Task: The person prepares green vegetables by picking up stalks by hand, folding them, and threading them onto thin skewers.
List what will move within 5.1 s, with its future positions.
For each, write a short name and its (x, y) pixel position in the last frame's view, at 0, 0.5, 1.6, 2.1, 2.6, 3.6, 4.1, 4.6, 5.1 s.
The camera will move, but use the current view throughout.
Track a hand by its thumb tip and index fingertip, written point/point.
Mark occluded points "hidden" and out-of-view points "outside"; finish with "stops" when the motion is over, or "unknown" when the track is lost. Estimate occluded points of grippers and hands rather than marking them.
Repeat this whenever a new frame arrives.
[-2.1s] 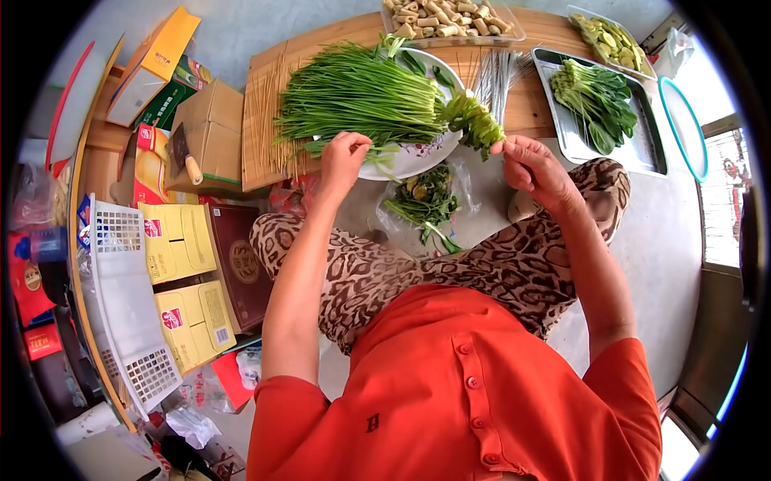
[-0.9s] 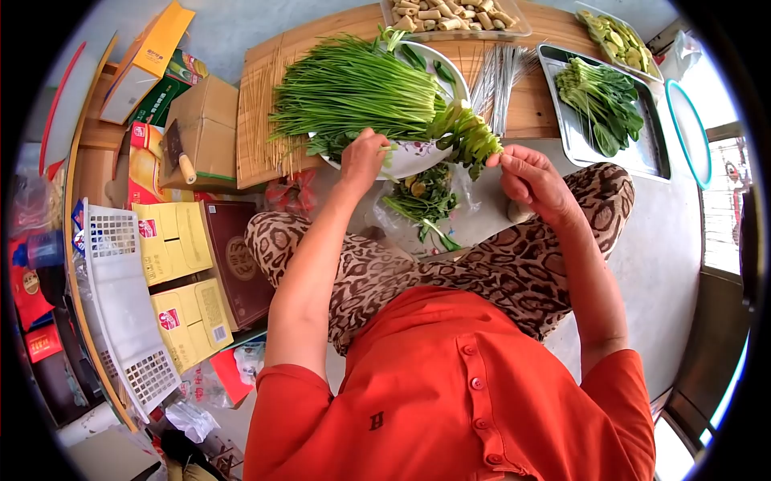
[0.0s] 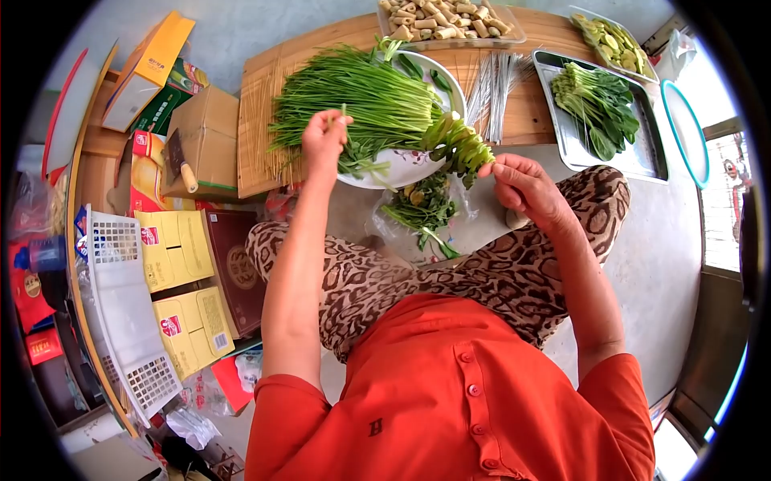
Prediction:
skewer of leafy greens: (460, 144) (434, 160) hidden hidden hidden (405, 194) stops
leafy green stalk: (343, 130) (343, 128) (355, 134) (356, 135) (355, 140) (355, 151) (354, 152) (354, 153) (360, 156)
left hand: (343, 119)/(342, 114) (331, 122)/(343, 117) (343, 132)/(356, 128) (343, 133)/(356, 127) (342, 138)/(354, 137) (346, 143)/(354, 133) (344, 141)/(356, 133) (343, 143)/(354, 135) (347, 153)/(360, 143)
right hand: (497, 166)/(482, 175) (475, 183)/(460, 197) unknown

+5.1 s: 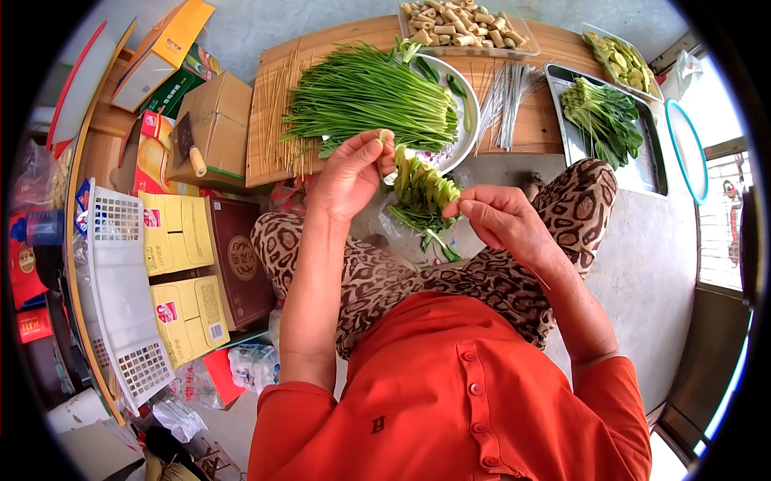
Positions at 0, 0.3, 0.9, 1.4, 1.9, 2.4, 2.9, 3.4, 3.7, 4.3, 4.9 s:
skewer of leafy greens: (428, 181) (429, 181) (466, 161) (486, 168) (488, 173) (486, 174) (481, 173) (478, 178) (484, 176) (446, 180) (402, 211)
leafy green stalk: (385, 147) (405, 153) hidden hidden hidden hidden hidden hidden hidden hidden hidden
leafy green stalk: hidden hidden hidden hidden hidden hidden (329, 121) (340, 151) (348, 150) (371, 147) (359, 167)
leafy green stalk: hidden hidden (387, 163) (387, 163) (387, 163) (387, 163) (387, 163) (387, 163) (369, 173) (348, 138) (334, 162)
left hand: (374, 143)/(386, 135) (397, 148)/(407, 135) (390, 144)/(393, 137) (398, 188)/(397, 181) (387, 163)/(388, 155) (379, 144)/(378, 139) (321, 109)/(328, 107) (359, 158)/(361, 155) (360, 172)/(365, 167) (363, 140)/(373, 134) (349, 162)/(363, 154)

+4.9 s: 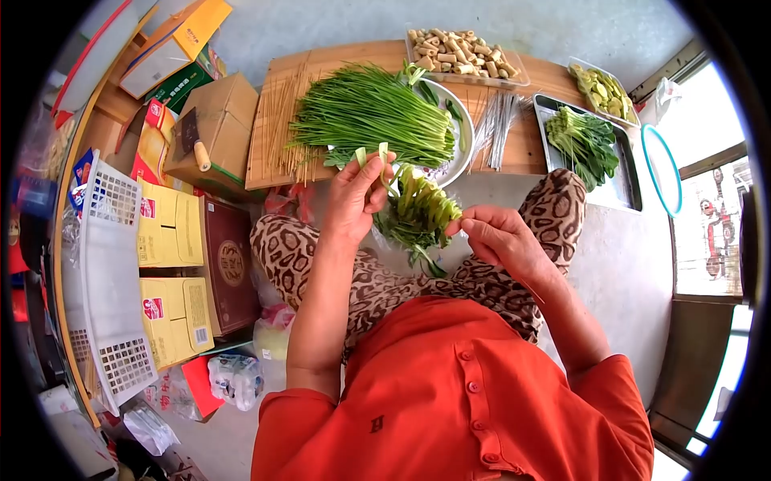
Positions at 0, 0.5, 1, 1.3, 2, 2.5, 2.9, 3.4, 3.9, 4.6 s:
skewer of leafy greens: (425, 204) (403, 202) (394, 204) (413, 194) (427, 200) (422, 198) (434, 194) (442, 193) (418, 200) (410, 198)
leafy green stalk: (384, 166) (365, 169) (367, 176) hidden hidden hidden hidden hidden hidden hidden
leafy green stalk: (361, 160) (345, 165) (345, 176) (357, 165) (386, 162) (392, 172) (358, 218) (358, 218) (358, 218) (338, 173)
left hand: (377, 160)/(388, 156) (358, 165)/(365, 159) (358, 178)/(363, 173) (364, 165)/(381, 162) (389, 163)/(407, 167) (397, 174)/(409, 169) (338, 166)/(353, 166) (321, 183)/(338, 185) (322, 216)/(326, 201) (338, 172)/(337, 167)
right hand: (467, 220)/(452, 235) (443, 215)/(431, 231) (435, 217)/(423, 232) (452, 207)/(439, 220) (463, 216)/(450, 231) (458, 211)/(445, 225) (468, 206)/(454, 218) (475, 209)/(462, 220) (454, 211)/(443, 225) (450, 214)/(438, 227)

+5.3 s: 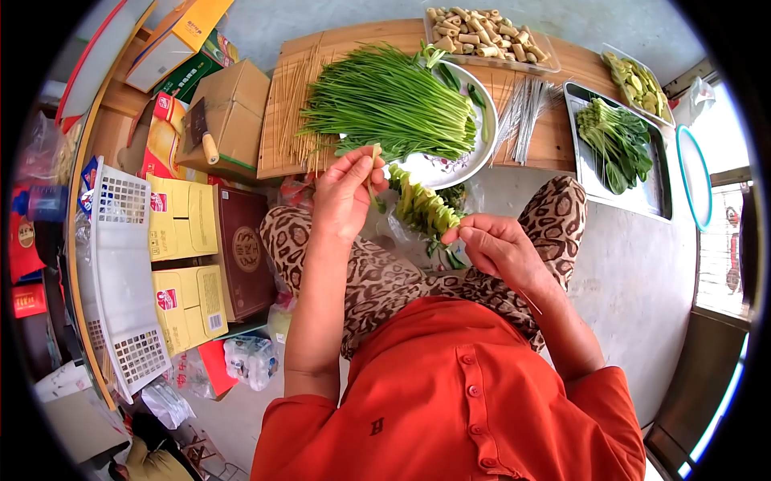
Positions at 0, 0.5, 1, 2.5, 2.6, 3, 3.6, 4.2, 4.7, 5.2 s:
skewer of leafy greens: (424, 206) (420, 205) hidden hidden (423, 205) (420, 205) (422, 206) (427, 184) (418, 213) (389, 235)
leafy green stalk: (375, 161) (376, 161) (377, 161) (380, 162) (380, 161) (377, 160) (389, 173) hidden hidden hidden
left hand: (366, 156)/(374, 150) (365, 160)/(375, 150) (368, 160)/(377, 152) (371, 159)/(380, 151) (371, 158)/(380, 152) (367, 160)/(375, 151) (381, 172)/(385, 157) (414, 151)/(419, 141) (414, 186)/(418, 172) (353, 184)/(371, 169)

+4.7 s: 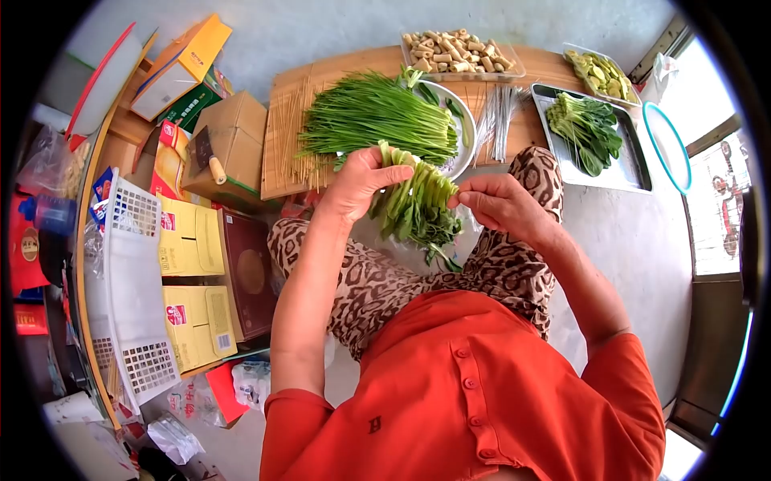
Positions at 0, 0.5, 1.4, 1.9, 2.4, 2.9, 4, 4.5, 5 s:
skewer of leafy greens: (414, 189) (396, 192) (381, 167) (397, 161) (460, 123) (619, 70) (585, 123) stops
left hand: (408, 170)/(411, 160) (361, 165)/(373, 156) (373, 155)/(376, 147) (391, 146)/(391, 137) (389, 138)/(386, 124) (391, 139)/(393, 139) (378, 111)/(381, 110) (372, 122)/(374, 120) (375, 120)/(378, 120)
right hand: (464, 197)/(454, 209) (456, 204)/(445, 218) (411, 163)/(407, 179) (434, 157)/(427, 168) (505, 136)/(492, 139) (629, 88)/(624, 87) (523, 110)/(524, 113) (507, 126)/(510, 131) (505, 119)/(506, 121)

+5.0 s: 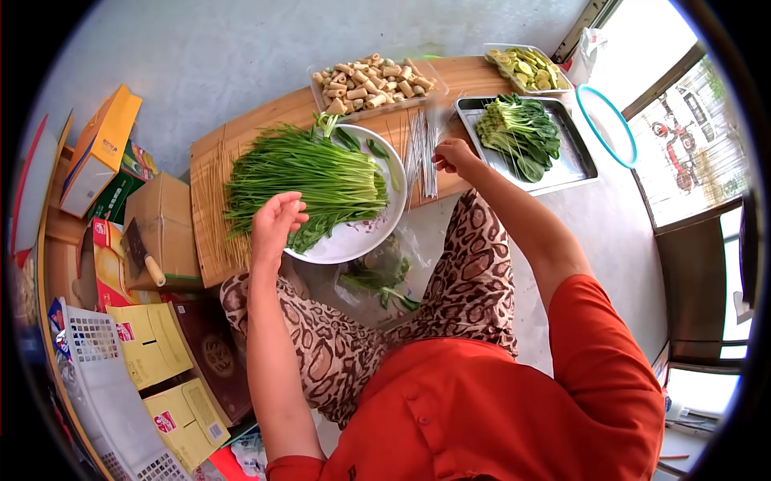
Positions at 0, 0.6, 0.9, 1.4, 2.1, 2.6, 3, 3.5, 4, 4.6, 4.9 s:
thin metal skewer: (436, 147) (425, 105) (396, 121) (423, 91) (431, 90) (426, 92) (428, 90) (430, 91) (416, 99) (382, 120) (339, 169)
small bunch of chives: hidden hidden hidden hidden hidden hidden (327, 142) (318, 141) (281, 129) (262, 169) (293, 203)
left hand: (296, 200)/(299, 195) (292, 202)/(294, 195) (305, 209)/(304, 203) (358, 241)/(355, 230) (350, 207)/(363, 163) (358, 186)/(349, 151) (350, 150)/(356, 134) (346, 140)/(347, 133) (265, 84)/(265, 80) (200, 84)/(208, 79) (290, 146)/(293, 145)
right hand: (434, 150)/(435, 152) (416, 115)/(406, 131) (402, 123)/(393, 129) (423, 101)/(408, 105) (429, 99)/(415, 105) (425, 101)/(412, 107) (426, 103)/(414, 109) (425, 102)/(413, 109) (414, 109)/(403, 118) (388, 138)/(379, 150) (361, 195)/(358, 205)

